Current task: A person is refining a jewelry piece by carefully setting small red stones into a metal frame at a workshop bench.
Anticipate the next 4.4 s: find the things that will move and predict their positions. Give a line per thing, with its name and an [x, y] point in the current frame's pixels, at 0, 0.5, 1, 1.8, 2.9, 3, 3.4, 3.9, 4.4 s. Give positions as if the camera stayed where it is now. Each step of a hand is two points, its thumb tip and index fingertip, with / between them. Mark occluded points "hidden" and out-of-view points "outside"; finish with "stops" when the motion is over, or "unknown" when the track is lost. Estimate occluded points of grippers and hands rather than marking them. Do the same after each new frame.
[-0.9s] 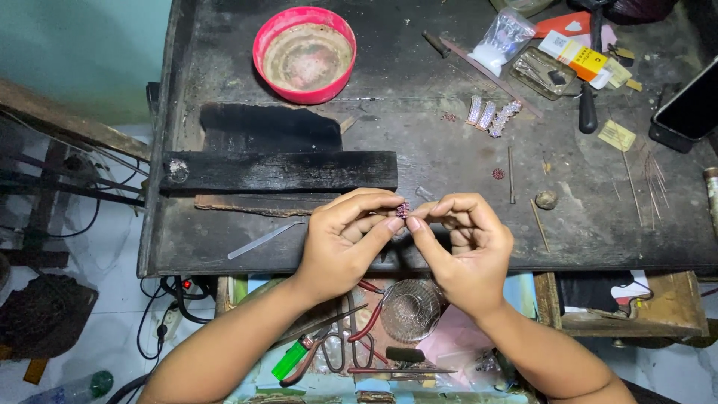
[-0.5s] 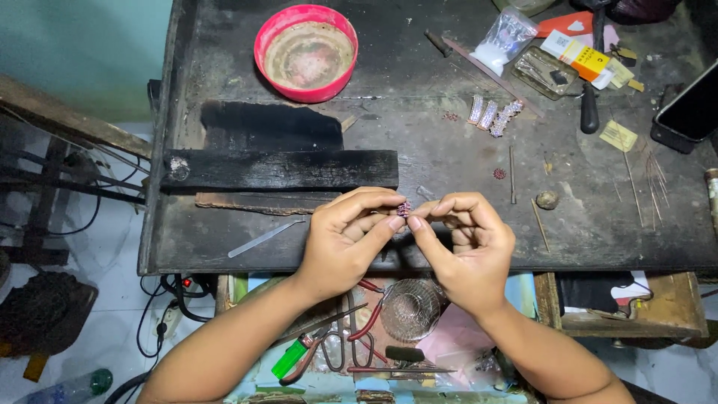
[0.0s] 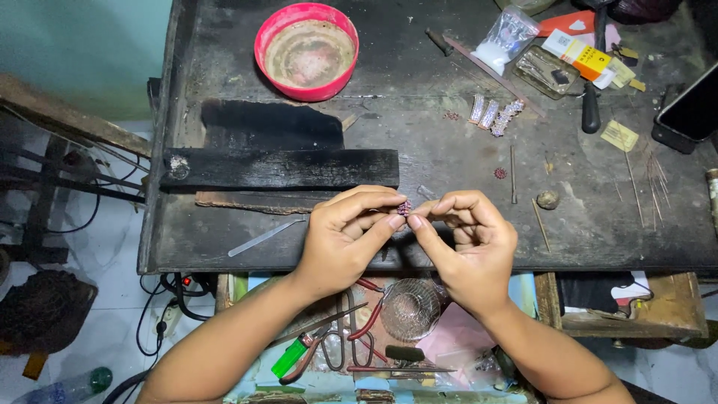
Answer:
small metal jewelry piece with red stones: [404, 209] [402, 208] [401, 207] [402, 209] [401, 207] [400, 206] [385, 192] [385, 189] [390, 208]
left hand: [398, 216]/[402, 200] [397, 220]/[398, 207] [394, 216]/[395, 206] [395, 214]/[398, 206] [396, 215]/[397, 207] [394, 214]/[395, 206] [378, 198]/[381, 188] [377, 197]/[381, 184] [383, 213]/[389, 207]
right hand: [413, 217]/[434, 213] [410, 218]/[433, 213] [408, 219]/[429, 217] [412, 218]/[433, 215] [408, 218]/[428, 215] [407, 217]/[427, 214] [461, 201]/[491, 194] [424, 270]/[422, 250] [433, 249]/[431, 251]

